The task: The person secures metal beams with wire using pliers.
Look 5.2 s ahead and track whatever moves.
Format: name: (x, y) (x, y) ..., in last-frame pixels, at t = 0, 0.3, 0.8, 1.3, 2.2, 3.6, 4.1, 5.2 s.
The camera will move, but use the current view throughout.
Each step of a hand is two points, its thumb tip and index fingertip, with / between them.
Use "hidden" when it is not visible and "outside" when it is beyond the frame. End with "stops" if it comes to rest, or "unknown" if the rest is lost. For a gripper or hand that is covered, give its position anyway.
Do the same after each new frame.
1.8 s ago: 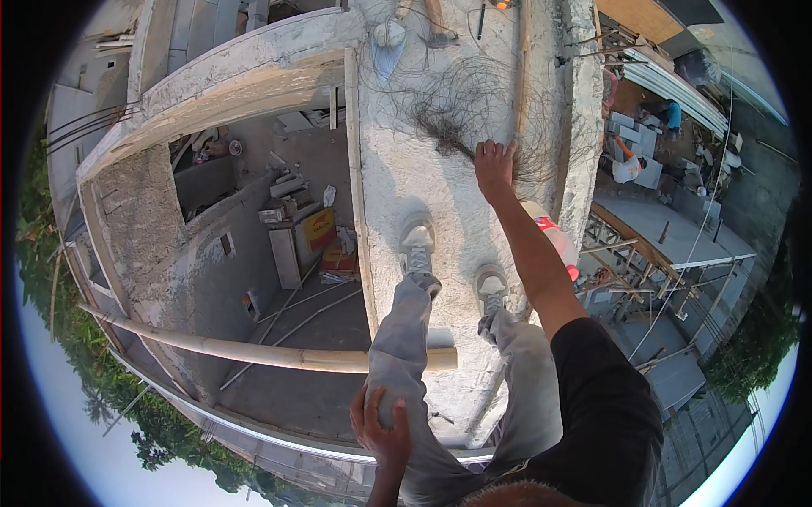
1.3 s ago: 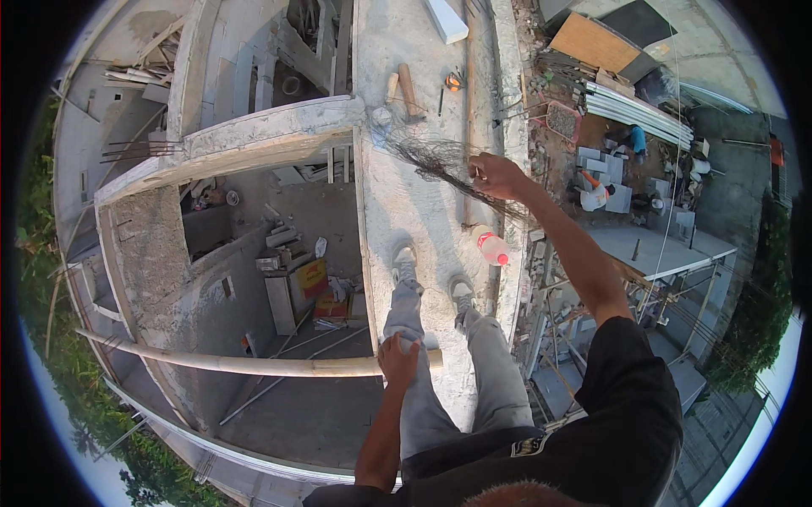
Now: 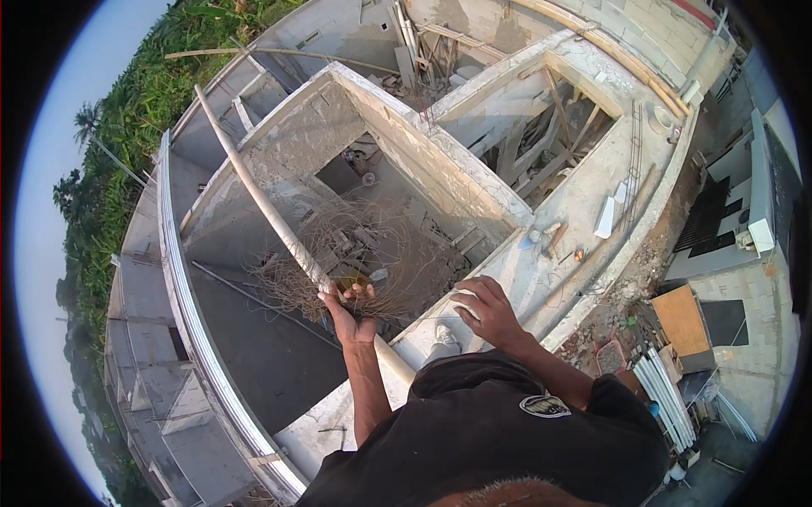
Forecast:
tangled bundle of tie wire: (337, 273) (289, 316) (288, 387) (280, 442) (287, 475) outside outside outside
left hand: (319, 295)/(333, 284) (282, 348)/(293, 334) (306, 426)/(306, 408) (296, 470)/(288, 450) outside/(299, 497) outside outside outside
right hand: (462, 310)/(457, 297) (424, 325)/(419, 319) (393, 316)/(384, 312) (353, 333)/(356, 338) (271, 363)/(266, 371) (237, 412)/(237, 412) (273, 414)/(271, 418) (263, 109)/(261, 112)

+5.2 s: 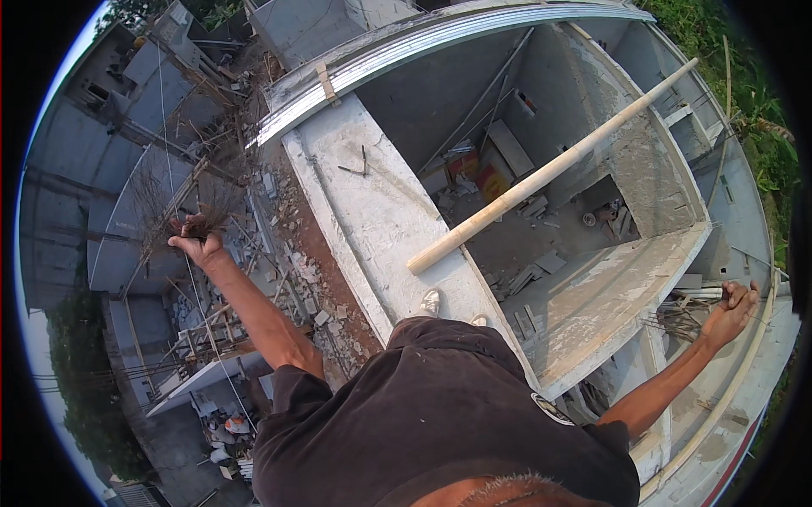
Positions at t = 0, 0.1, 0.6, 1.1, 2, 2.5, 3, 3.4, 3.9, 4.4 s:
tangled bundle of tie wire: (193, 213) (227, 187) (326, 166) (331, 168) (298, 169) (339, 172) (328, 174) (211, 208) (294, 173) (332, 174)
thin bunch of wire strands: (726, 286) (696, 228) (499, 111) (494, 141) (565, 213) (488, 136) (475, 178) (697, 310) (556, 222) (485, 146)
left hand: (168, 245)/(174, 221) (187, 219)/(195, 197) (257, 180)/(272, 158) (269, 188)/(283, 169) (232, 196)/(244, 173) (275, 184)/(290, 166) (258, 197)/(272, 178) (191, 226)/(198, 204) (233, 204)/(246, 181) (269, 192)/(282, 173)
right hand: (752, 292)/(749, 277) (706, 230)/(696, 216) (499, 142)/(478, 128) (505, 166)/(477, 168) (584, 217)/(574, 209) (479, 154)/(469, 150) (494, 189)/(479, 194) (723, 314)/(718, 305) (574, 222)/(569, 212) (486, 171)/(470, 159)

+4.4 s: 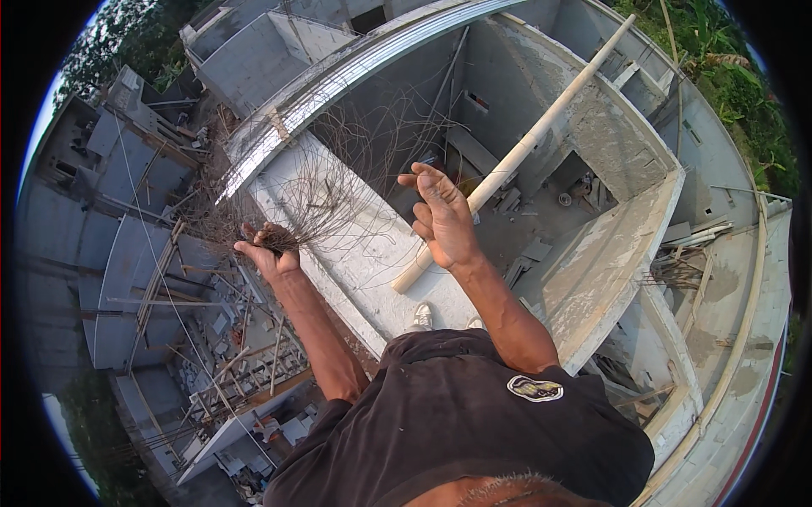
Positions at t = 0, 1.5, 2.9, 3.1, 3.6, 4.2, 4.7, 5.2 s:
tangled bundle of tie wire: (289, 215) (293, 223) (173, 290) (204, 256) (289, 209) (282, 219) (175, 255) (347, 218)
thin bunch of wire strands: (419, 155) (413, 161) (701, 237) (597, 201) (428, 164) (410, 190) (581, 268) (693, 348)
left hand: (236, 246)/(243, 225) (233, 252)/(243, 228) (157, 325)/(155, 303) (178, 290)/(180, 266) (233, 230)/(244, 210) (224, 246)/(232, 226) (155, 282)/(157, 260) (307, 213)/(321, 211)
right hand: (424, 178)/(408, 171) (394, 175)/(396, 182) (713, 229)/(705, 221) (617, 199)/(607, 194) (419, 185)/(409, 178) (414, 197)/(406, 202) (633, 238)/(625, 238) (704, 349)/(699, 346)

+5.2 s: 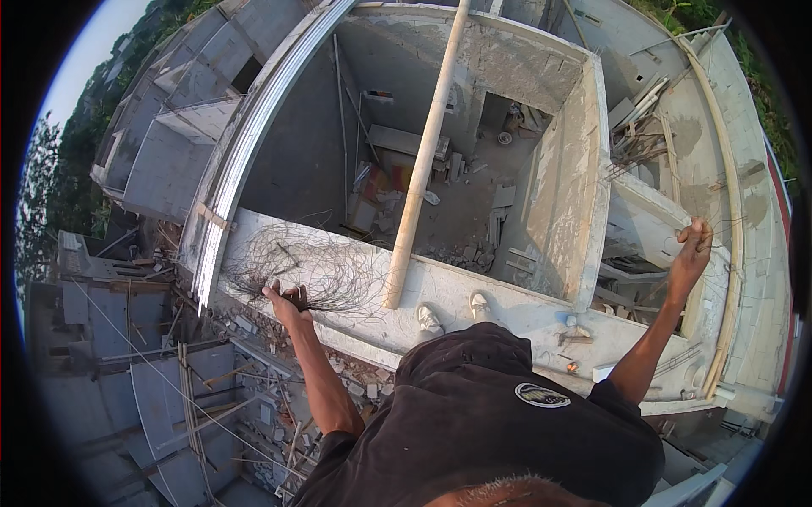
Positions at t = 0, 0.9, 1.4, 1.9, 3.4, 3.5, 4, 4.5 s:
tangled bundle of tie wire: (299, 279) (547, 353) (536, 349) (588, 346) hidden hidden hidden hidden
thin bunch of wire strands: (688, 228) hidden hidden hidden (360, 208) (359, 208) (345, 222) (359, 228)
left hand: (266, 292)/(277, 282) (547, 349)/(547, 360) (535, 354)/(532, 363) (556, 318)/(555, 314) (333, 202)/(339, 179) (337, 206)/(334, 184) (344, 228)/(344, 209) (346, 230)/(342, 210)

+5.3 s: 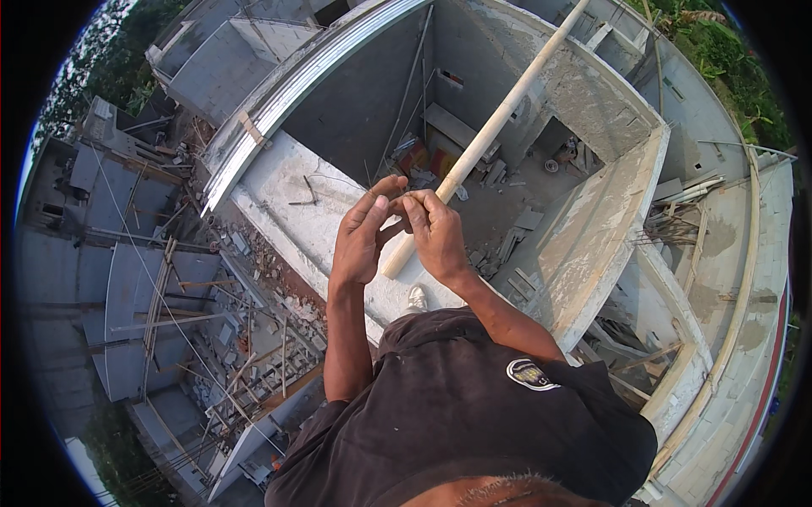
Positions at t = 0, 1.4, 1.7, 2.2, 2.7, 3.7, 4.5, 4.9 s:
thin bunch of wire strands: (391, 196) (326, 258) (345, 193) (294, 314) (283, 310) (309, 227) (293, 305) (299, 298)
left hand: (386, 197)/(398, 179) (208, 219)/(214, 207) (197, 208)/(203, 201) (154, 230)/(157, 226) (163, 251)/(165, 242) (158, 282)/(159, 274) (147, 287)/(148, 275) (163, 278)/(165, 267)
right hand: (410, 199)/(405, 202) (411, 288)/(403, 275) (434, 248)/(434, 241) (390, 330)/(391, 327) (379, 318)/(368, 316) (437, 205)/(432, 202) (394, 322)/(394, 320) (422, 299)/(412, 303)

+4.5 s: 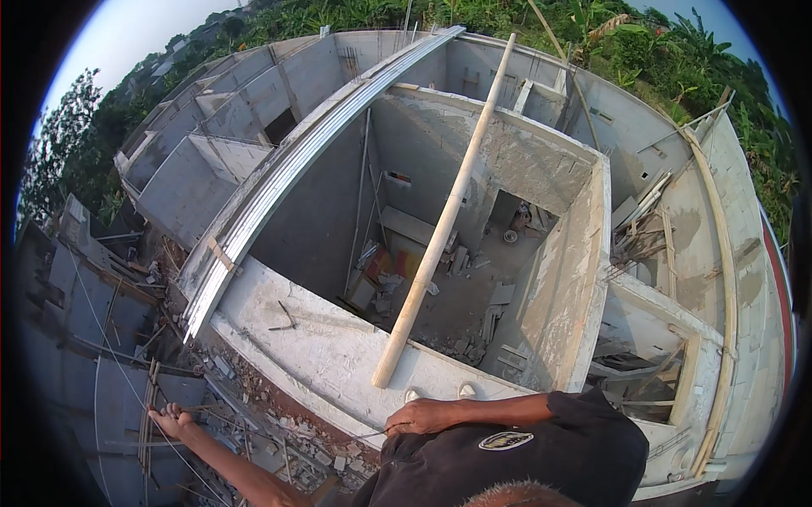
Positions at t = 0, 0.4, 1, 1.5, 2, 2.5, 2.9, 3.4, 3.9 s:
thin bunch of wire strands: (298, 428) (302, 422) (321, 393) (327, 360) (292, 352) (226, 273) (199, 249) (196, 221) (169, 232)
left hand: (149, 413)/(148, 402) (162, 405)/(163, 394) (202, 443)/(203, 436) (264, 450)/(261, 448) (174, 409)/(171, 406) (194, 385)/(197, 390) (176, 315)/(169, 316) (180, 259)/(184, 258) (163, 243)/(165, 242)
right hand: (397, 429)/(397, 427) (416, 407)/(408, 412) (409, 366)/(411, 364) (397, 326)/(399, 325) (344, 323)/(349, 323) (256, 237)/(259, 236) (214, 223)/(214, 220) (213, 194)/(216, 193) (221, 205)/(217, 198)

